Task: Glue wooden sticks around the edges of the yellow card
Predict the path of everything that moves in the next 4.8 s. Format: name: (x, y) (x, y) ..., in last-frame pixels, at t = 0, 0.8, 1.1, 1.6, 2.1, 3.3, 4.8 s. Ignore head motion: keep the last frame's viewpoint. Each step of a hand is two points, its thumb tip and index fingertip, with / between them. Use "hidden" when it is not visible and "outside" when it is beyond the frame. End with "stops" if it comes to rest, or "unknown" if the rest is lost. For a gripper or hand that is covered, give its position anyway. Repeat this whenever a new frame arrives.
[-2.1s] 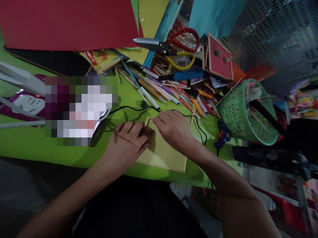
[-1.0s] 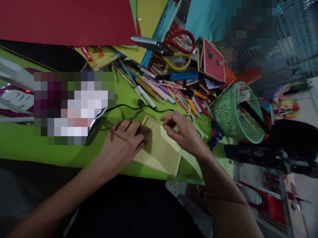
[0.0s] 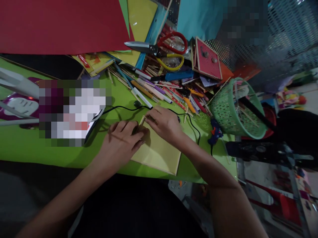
yellow card with wooden stick border: (158, 148) (156, 146) (156, 146) (156, 144) (156, 142) (173, 140) (174, 140)
left hand: (139, 138)/(141, 135) (130, 129)/(134, 122) (129, 129)/(133, 122) (132, 133)/(134, 125) (139, 155)/(147, 142) (160, 115)/(158, 117) (176, 117)/(175, 114)
right hand: (147, 118)/(147, 119) (145, 109)/(142, 113) (151, 108)/(147, 109) (220, 143)/(224, 143) unknown

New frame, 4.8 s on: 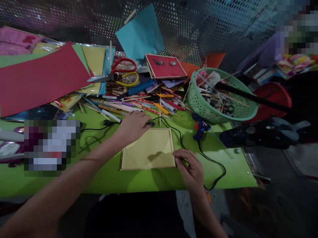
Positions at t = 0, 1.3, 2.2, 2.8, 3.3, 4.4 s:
small dark stone: (151, 123) hidden (91, 118) stops
left hand: (148, 125)/(148, 122) (111, 120)/(115, 116) (131, 119)/(131, 123) (158, 82)/(160, 67) (156, 72)/(161, 61) (162, 87)/(169, 71)
right hand: (178, 158)/(174, 156) (162, 167)/(159, 161) (165, 161)/(161, 158) (166, 163)/(163, 161) (169, 166)/(165, 162) unknown

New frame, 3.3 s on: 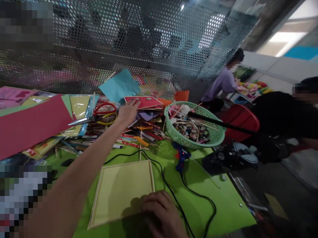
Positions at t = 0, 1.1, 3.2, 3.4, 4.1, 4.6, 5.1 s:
stack of framed cards with red card on top: (144, 103) (147, 106) (95, 63) (69, 58) (64, 98) (62, 100) (62, 100)
left hand: (136, 110)/(140, 102) (144, 121)/(148, 108) (79, 82)/(83, 67) (59, 76)/(58, 64) (73, 111)/(70, 102) (118, 113)/(120, 107) (136, 123)/(140, 117)

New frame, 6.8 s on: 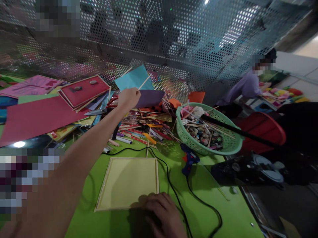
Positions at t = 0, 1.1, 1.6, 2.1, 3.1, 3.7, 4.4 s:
purple card with stones and sticks: (148, 98) hidden (93, 93) (81, 85) (87, 86) stops

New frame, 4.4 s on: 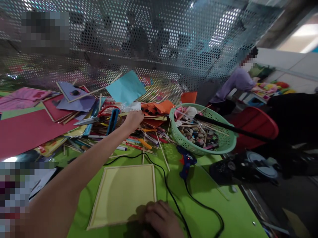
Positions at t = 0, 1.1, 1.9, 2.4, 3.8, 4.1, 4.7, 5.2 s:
orange card with black stones: hidden (141, 104) (129, 141) (129, 140) (129, 138) (130, 138) (131, 136) (131, 136)
right hand: (138, 235)/(143, 222) (145, 228)/(142, 225) (145, 225)/(142, 226) (147, 225)/(142, 224) (152, 153)/(150, 148) (153, 151)/(151, 146) (153, 147)/(150, 142) (147, 141)/(150, 140)

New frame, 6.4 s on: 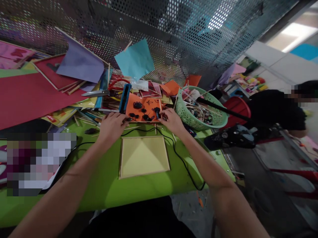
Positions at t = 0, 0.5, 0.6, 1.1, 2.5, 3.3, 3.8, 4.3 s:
left hand: (126, 122)/(127, 120) (128, 137)/(128, 136) (128, 143)/(129, 141) (121, 141)/(124, 139) (111, 129)/(111, 130) (108, 126)/(109, 126) (103, 126)/(112, 125) (104, 127)/(108, 125)
right hand: (161, 119)/(160, 114) (161, 162)/(158, 153) (162, 166)/(158, 157) (144, 148)/(138, 144) (135, 146)/(134, 148) (134, 161)/(133, 161) (132, 209)/(129, 204) (133, 190)/(132, 189)

